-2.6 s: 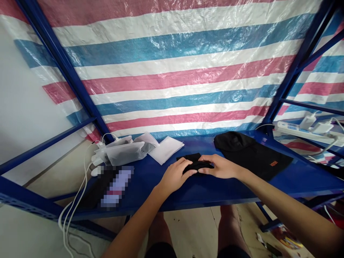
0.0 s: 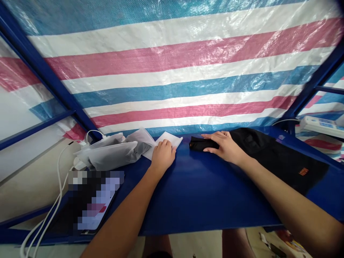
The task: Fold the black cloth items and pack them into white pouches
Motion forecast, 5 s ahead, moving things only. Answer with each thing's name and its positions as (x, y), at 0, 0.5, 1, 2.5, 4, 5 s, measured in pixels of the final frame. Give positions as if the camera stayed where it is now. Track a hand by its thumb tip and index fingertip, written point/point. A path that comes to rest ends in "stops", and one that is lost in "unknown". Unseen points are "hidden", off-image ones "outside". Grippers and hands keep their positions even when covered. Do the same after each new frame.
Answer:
black cloth item: (203, 144) (198, 149) (194, 153) (201, 148) (189, 142) hidden
translucent white pouch: (167, 144) (168, 144) (187, 134) (186, 137) (188, 144) (195, 143)
left hand: (175, 148)/(173, 149) (172, 149)/(177, 143) (183, 148)/(194, 138) (192, 155)/(202, 136) (176, 145)/(189, 139) (181, 140)/(182, 140)
right hand: (204, 150)/(201, 138) (204, 152)/(194, 141) (198, 156)/(186, 145) (203, 143)/(208, 138) (204, 144)/(203, 136) (214, 136)/(213, 136)

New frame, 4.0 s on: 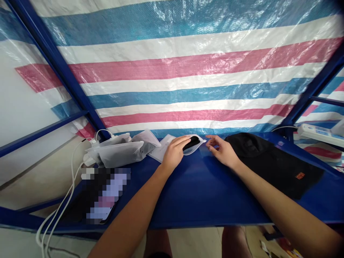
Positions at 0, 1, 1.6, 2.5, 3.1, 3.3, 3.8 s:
black cloth with orange label: (270, 163) (270, 163) (270, 163) (270, 163) (254, 169) (240, 181) (228, 186)
translucent white pouch: (191, 144) (198, 144) (204, 145) (145, 156) stops
left hand: (180, 145)/(193, 140) (185, 140)/(186, 141) (185, 151)/(185, 147) unknown
right hand: (206, 145)/(205, 138) (216, 138)/(215, 138) (219, 138)/(219, 140) (161, 138)/(164, 136) (210, 174)/(205, 158) (216, 214)/(203, 180) (286, 224)/(264, 212)

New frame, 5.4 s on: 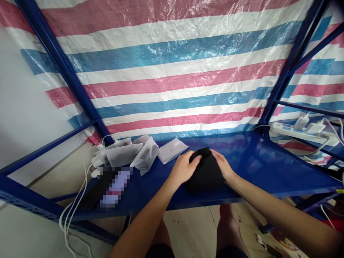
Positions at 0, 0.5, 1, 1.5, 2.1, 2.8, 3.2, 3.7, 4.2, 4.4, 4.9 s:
black cloth with orange label: (205, 172) (202, 174) (201, 162) (197, 162) (201, 161) (198, 152) (198, 152) (195, 151) (196, 146) (199, 143) (199, 143)
left hand: (201, 158)/(201, 160) (203, 175)/(192, 170) (198, 167)/(198, 163) (196, 160)/(195, 159) (200, 169)/(198, 163) (191, 149)/(193, 151) (193, 150)/(195, 148) (197, 154)/(195, 148) (182, 149)/(179, 147) (178, 149)/(177, 151) (174, 146)/(178, 146)
right hand: (208, 151)/(200, 155) (203, 174)/(203, 169) (204, 169)/(204, 163) (201, 161)/(197, 158) (203, 167)/(198, 161) (192, 145)/(190, 146) (195, 145)/(193, 151) (196, 144)/(193, 148) (197, 152)/(197, 144) (203, 146)/(199, 140) (199, 147)/(198, 142)

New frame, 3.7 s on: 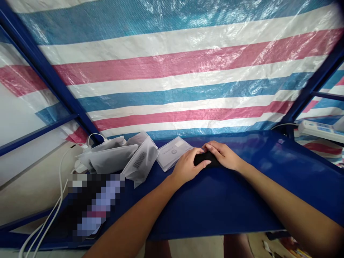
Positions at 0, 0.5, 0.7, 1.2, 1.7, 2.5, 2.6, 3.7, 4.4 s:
black cloth with orange label: (207, 158) (206, 150) (210, 145) (212, 147) (204, 147) (204, 142) (201, 148) (205, 145) hidden
translucent white pouch: (174, 152) (178, 146) (179, 147) (178, 145) (179, 142) (182, 142) (184, 141) (201, 147) (195, 148)
left hand: (209, 162)/(205, 153) (187, 152)/(183, 149) (182, 152)/(181, 153) (178, 149)/(183, 148) (186, 157)/(192, 142) (189, 157)/(191, 133) (189, 159)/(195, 134) (199, 157)/(197, 146) (201, 157)/(204, 157)
right hand: (208, 148)/(203, 152) (207, 157)/(206, 146) (214, 149)/(209, 141) (213, 154)/(210, 145) (203, 155)/(203, 144) (201, 149)/(202, 144) (202, 152)/(202, 147) (211, 149)/(209, 145) (204, 146)/(198, 147)

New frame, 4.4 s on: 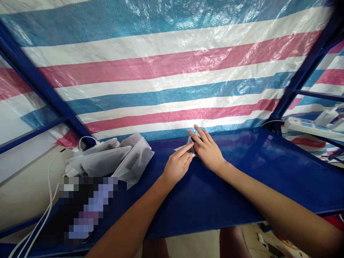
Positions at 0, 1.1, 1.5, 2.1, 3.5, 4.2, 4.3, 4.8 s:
translucent white pouch: (188, 147) (191, 140) (190, 141) (189, 146) (140, 156) stops
translucent white pouch with logo: hidden hidden hidden (101, 146) (111, 144) (131, 108) (158, 106) (211, 145)
left hand: (192, 155)/(195, 156) (186, 149)/(188, 150) (186, 152)/(189, 153) (180, 145)/(177, 143) (112, 146)/(110, 143) (130, 110)/(125, 91) (155, 116)/(160, 99) (187, 156)/(187, 144)
right hand: (196, 145)/(191, 146) (195, 151)/(188, 145) (193, 152)/(187, 151) (207, 135)/(207, 134) (200, 146)/(200, 141) (200, 143)/(200, 135) (204, 138)/(202, 132) (209, 133)/(209, 136)

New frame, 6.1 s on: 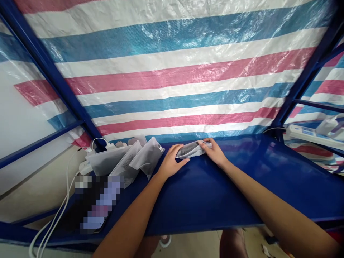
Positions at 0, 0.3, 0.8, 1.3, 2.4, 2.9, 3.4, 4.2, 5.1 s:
translucent white pouch with logo: (192, 150) (190, 149) (191, 146) (194, 145) (190, 146) (191, 148) (193, 148) (183, 151) (186, 165)
folded black cloth item: hidden hidden hidden hidden (190, 146) (194, 149) (203, 145) (216, 139) (217, 153)
left hand: (188, 158)/(186, 146) (181, 152)/(179, 150) (180, 151)/(183, 152) (186, 155)/(187, 149) (176, 147)/(176, 141) (181, 150)/(184, 145) (184, 149)/(186, 144) (177, 147)/(175, 146) (188, 159)/(183, 158)
right hand: (200, 143)/(203, 143) (200, 148)/(200, 141) (208, 145)/(204, 145) (195, 155)/(190, 147) (206, 146)/(205, 145) (198, 150)/(195, 145) (201, 148)/(197, 145) (217, 134)/(214, 134) (210, 149)/(212, 143)

